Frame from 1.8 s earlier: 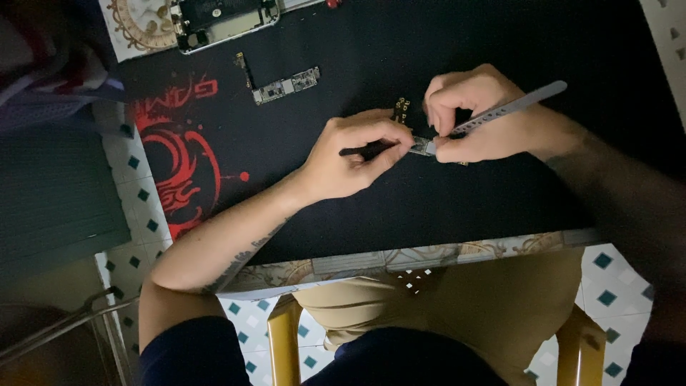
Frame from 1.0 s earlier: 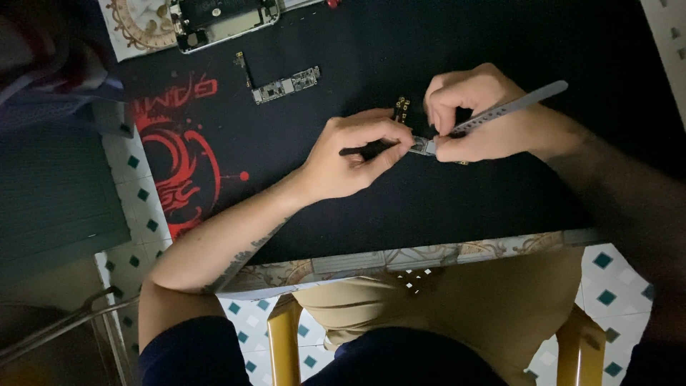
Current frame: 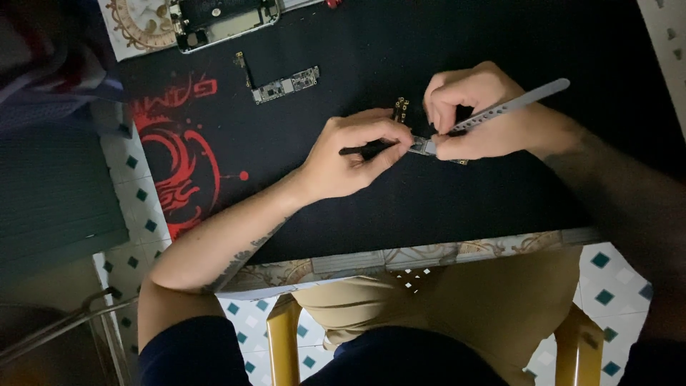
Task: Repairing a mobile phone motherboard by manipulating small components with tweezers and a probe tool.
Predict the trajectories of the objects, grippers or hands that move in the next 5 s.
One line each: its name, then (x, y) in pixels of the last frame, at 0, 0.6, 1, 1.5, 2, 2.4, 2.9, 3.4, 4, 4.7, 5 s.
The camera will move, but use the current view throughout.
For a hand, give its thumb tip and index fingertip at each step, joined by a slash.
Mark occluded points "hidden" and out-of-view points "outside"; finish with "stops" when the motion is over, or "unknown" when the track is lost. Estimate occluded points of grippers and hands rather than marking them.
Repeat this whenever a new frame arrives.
silver perforated tweezers: (502, 108) (498, 111) (501, 108) (502, 106) (505, 98) (503, 106) (501, 105) (500, 106) (501, 104) (525, 101) (540, 138)
black probe tool: (370, 148) (369, 148) (369, 149) (369, 148) (370, 149) (369, 149) (370, 148) (369, 149) (368, 149) (353, 212) (336, 268)
phone motherboard with gold contacts: (426, 147) (425, 147) (428, 148) (429, 148) (432, 148) (430, 148) (430, 148) (429, 148) (430, 149) (417, 208) (393, 274)
left hand: (409, 148)/(412, 145) (408, 148)/(411, 148) (409, 148)/(412, 145) (409, 145)/(412, 145) (409, 146)/(412, 146) (409, 147)/(412, 146) (408, 148)/(411, 148) (408, 147)/(411, 146) (408, 149)/(411, 147) (389, 203)/(403, 199) (361, 251)/(381, 256)
right hand: (434, 145)/(453, 134) (429, 142)/(445, 134) (437, 146)/(454, 135) (436, 145)/(457, 134) (433, 140)/(449, 128) (438, 142)/(460, 132) (433, 148)/(454, 134) (434, 142)/(455, 135) (433, 145)/(452, 132) (474, 60)/(455, 66) (501, 119)/(500, 113)

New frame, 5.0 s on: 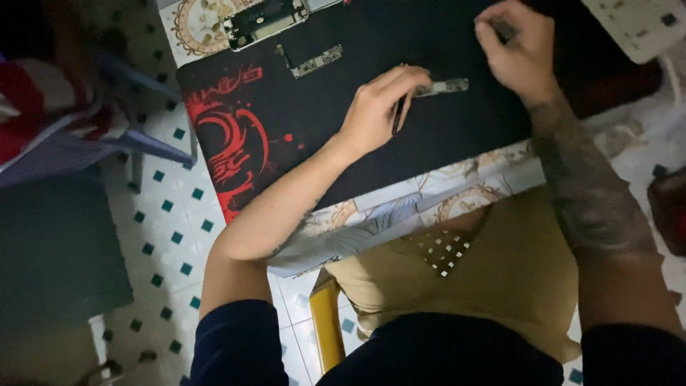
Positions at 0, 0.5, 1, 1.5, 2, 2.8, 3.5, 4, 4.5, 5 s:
silver perforated tweezers: (505, 29) (493, 112) (505, 109) (501, 112) (504, 105) (496, 103) (490, 94) (486, 103) (502, 101) (501, 108)
black probe tool: (398, 115) hidden hidden hidden (399, 114) (424, 139) hidden hidden hidden hidden
phone motherboard with gold contacts: (441, 87) (432, 120) (432, 120) (432, 120) (432, 120) (473, 100) (461, 75) (448, 71) (455, 60) (453, 67)
left hand: (415, 90)/(429, 87) (412, 93)/(415, 84) (406, 94)/(422, 84) (413, 97)/(422, 94) (412, 94)/(422, 92) (423, 117)/(452, 109) (447, 93)/(457, 83) (446, 95)/(453, 92) (446, 81)/(454, 82) (446, 97)/(452, 100)
right hand: (479, 25)/(477, 21) (476, 106)/(477, 91) (482, 99)/(491, 80) (480, 103)/(487, 84) (483, 99)/(488, 80) (472, 95)/(470, 86) (468, 83)/(457, 77) (447, 103)/(448, 94) (460, 97)/(460, 95) (456, 113)/(461, 104)

